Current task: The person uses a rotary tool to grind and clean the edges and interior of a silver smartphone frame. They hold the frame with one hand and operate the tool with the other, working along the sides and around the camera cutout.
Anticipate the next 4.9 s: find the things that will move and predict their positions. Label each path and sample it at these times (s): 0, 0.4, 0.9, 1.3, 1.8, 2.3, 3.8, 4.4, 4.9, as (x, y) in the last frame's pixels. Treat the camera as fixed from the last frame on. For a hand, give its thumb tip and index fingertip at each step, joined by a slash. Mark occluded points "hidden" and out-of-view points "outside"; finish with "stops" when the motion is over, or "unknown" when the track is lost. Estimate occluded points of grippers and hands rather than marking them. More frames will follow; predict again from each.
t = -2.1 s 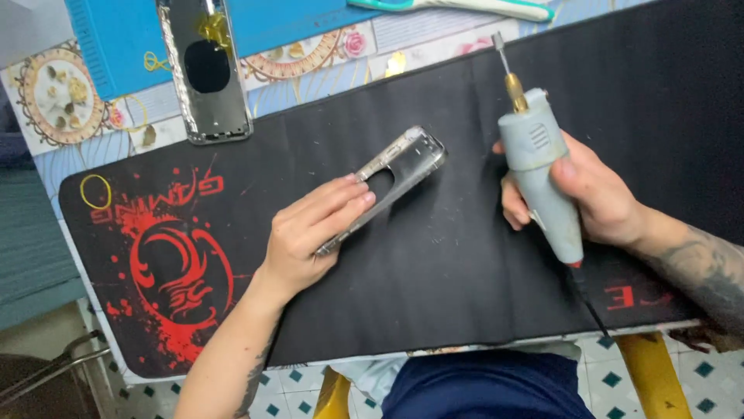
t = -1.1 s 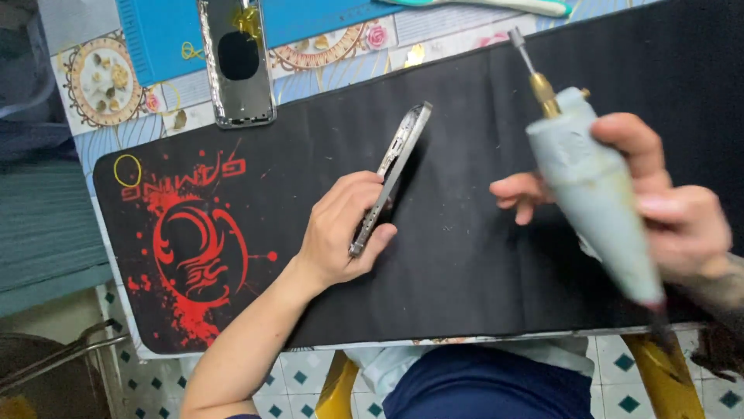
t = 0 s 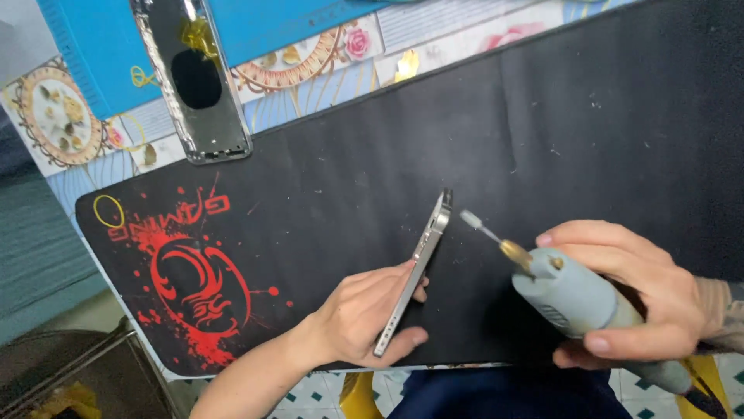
silver smartphone frame: (415, 270) (390, 283) (398, 267) (365, 292) (342, 324) (346, 322) (358, 298) (361, 290) (356, 291)
grey rotary tool: (593, 310) (589, 325) (563, 327) (573, 326) (530, 350) (515, 342) (569, 296) (574, 297) (542, 314)
left hand: (422, 336)/(421, 279) (401, 344)/(397, 282) (393, 308)/(395, 274) (373, 340)/(373, 288) (350, 367)/(353, 311) (355, 365)/(356, 311) (360, 342)/(366, 291) (355, 341)/(371, 285) (351, 341)/(366, 287)
right hand: (576, 345)/(566, 278) (549, 344)/(571, 336) (535, 354)/(545, 342) (557, 360)/(541, 301) (524, 383)/(517, 382) (513, 371)/(501, 373) (601, 320)/(516, 275) (592, 367)/(570, 248) (557, 359)/(552, 349)

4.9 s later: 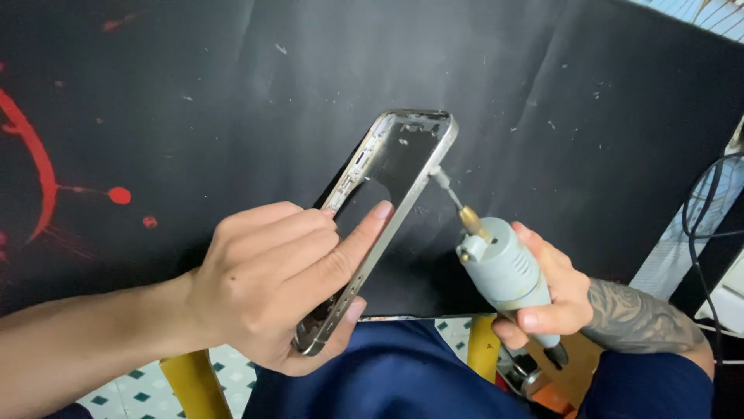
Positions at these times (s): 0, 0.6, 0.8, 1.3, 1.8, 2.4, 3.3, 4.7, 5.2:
silver smartphone frame: (372, 221) (377, 236) (374, 238) (373, 237) (375, 240) (373, 245) stops
grey rotary tool: (510, 277) (524, 268) (513, 270) (512, 279) (510, 285) (517, 276) (512, 276) (509, 280) (502, 288)
left hand: (356, 294)/(385, 218) (364, 311)/(393, 228) (362, 314)/(392, 230) (362, 312)/(392, 228) (359, 313)/(394, 231) (362, 321)/(395, 236) stops
right hand: (508, 320)/(527, 311) (508, 310)/(550, 300) (499, 315)/(525, 304) (508, 321)/(534, 306) (511, 324)/(533, 311) (511, 322)/(531, 306) (499, 326)/(523, 317) (501, 322)/(522, 309) (496, 325)/(515, 315)

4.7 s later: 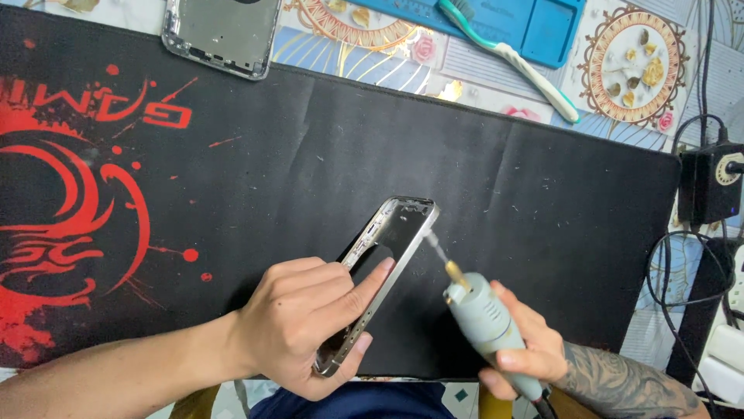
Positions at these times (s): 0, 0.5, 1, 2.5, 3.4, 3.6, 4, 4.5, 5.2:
silver smartphone frame: (373, 279) (374, 280) (377, 279) (385, 284) (497, 292) (473, 283) (461, 235) (493, 233) (456, 190)
grey rotary tool: (491, 331) (485, 337) (480, 342) (488, 321) (557, 303) (557, 303) (597, 290) (589, 283) (579, 280)
left hand: (368, 333)/(392, 270) (367, 333)/(391, 270) (369, 333)/(392, 271) (378, 337)/(400, 274) (475, 278)/(507, 234) (488, 258)/(511, 177) (461, 218)/(448, 186) (448, 256)/(474, 239) (439, 242)/(440, 219)
right hand: (489, 372)/(501, 353) (485, 375)/(495, 358) (485, 381)/(494, 365) (493, 372)/(502, 349) (520, 327)/(545, 297) (520, 336)/(545, 302) (560, 308)/(595, 296) (558, 299)/(604, 246) (574, 354)/(578, 273)

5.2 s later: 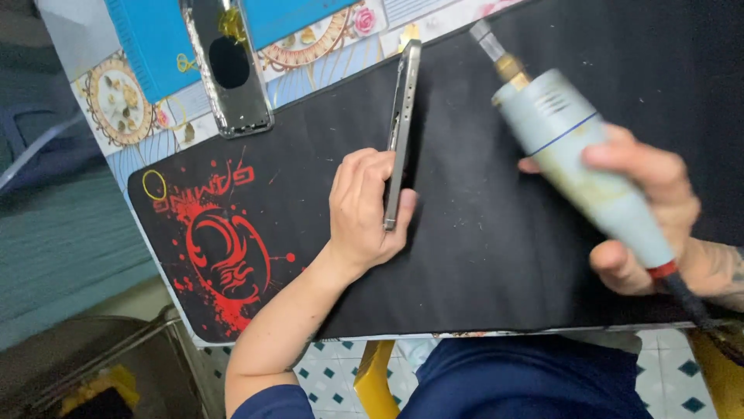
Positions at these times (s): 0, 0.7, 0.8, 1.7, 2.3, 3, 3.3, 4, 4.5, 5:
silver smartphone frame: (401, 134) (404, 132) (405, 131) (401, 129) (388, 136) (387, 145) (395, 144) (397, 137) (399, 136) (389, 140)
grey rotary tool: (585, 169) (522, 256) (520, 251) (496, 263) (494, 248) (522, 268) (501, 253) (495, 258) (496, 257) (516, 242)
left hand: (405, 187)/(399, 167) (394, 180)/(396, 165) (394, 178)/(397, 162) (386, 186)/(386, 157) (375, 194)/(376, 168) (373, 186)/(375, 175) (376, 188)/(380, 172) (377, 187)/(383, 170) (379, 188)/(382, 169) (370, 187)/(375, 174)
right hand: (599, 262)/(589, 159) (530, 307)/(517, 272) (528, 302)/(517, 271) (504, 303)/(490, 287) (506, 304)/(484, 279) (524, 315)/(522, 286) (504, 290)/(490, 256) (498, 295)/(481, 267) (504, 303)/(489, 267) (555, 311)/(539, 260)

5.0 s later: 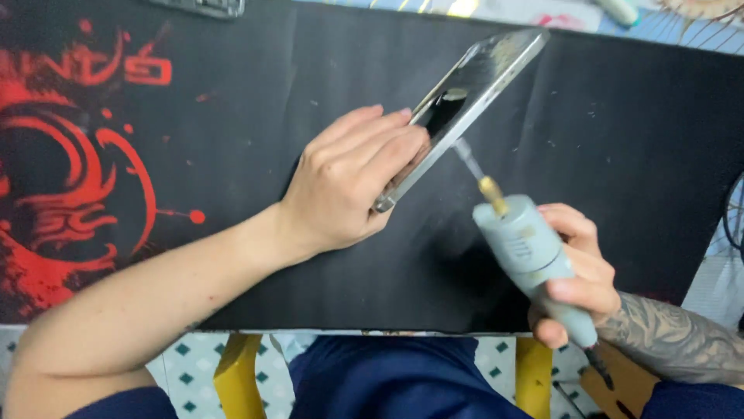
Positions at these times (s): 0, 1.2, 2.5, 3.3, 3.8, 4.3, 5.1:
grey rotary tool: (534, 264) (527, 250) (531, 248) (523, 251) (529, 249) (534, 246) (526, 248)
right hand: (560, 337)/(565, 289) (525, 310)/(549, 270) (531, 307)/(555, 267) (526, 307)/(551, 267) (530, 307)/(554, 267) (529, 303)/(555, 264) (526, 304)/(549, 266)

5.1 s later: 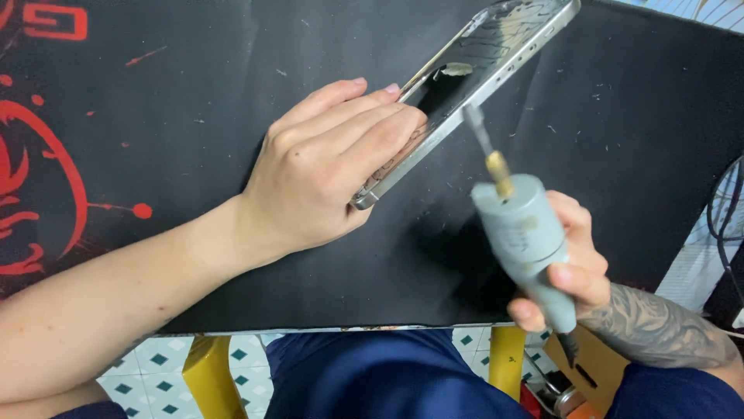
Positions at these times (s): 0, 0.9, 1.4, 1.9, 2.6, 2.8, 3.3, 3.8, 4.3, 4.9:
silver smartphone frame: (460, 95) (460, 95) (461, 95) (464, 95) (465, 93) (457, 99) (458, 94) (463, 94) (447, 96) (437, 100)
grey rotary tool: (527, 248) (540, 240) (544, 238) (534, 244) (550, 239) (525, 259) (520, 257) (473, 293) (530, 291) (499, 305)
left hand: (398, 143)/(415, 128) (384, 143)/(417, 128) (389, 143)/(416, 129) (388, 138)/(414, 131) (389, 143)/(416, 128) (371, 155)/(418, 128) (371, 158)/(414, 134) (376, 157)/(416, 130) (397, 168)/(400, 143) (425, 198)/(412, 137)
right hand: (522, 306)/(554, 271) (527, 301)/(569, 265) (531, 295)/(574, 260) (528, 298)/(568, 263) (530, 301)/(577, 263) (523, 318)/(553, 279) (516, 324)/(543, 280) (485, 352)/(491, 317) (519, 353)/(558, 312) (472, 349)/(512, 333)

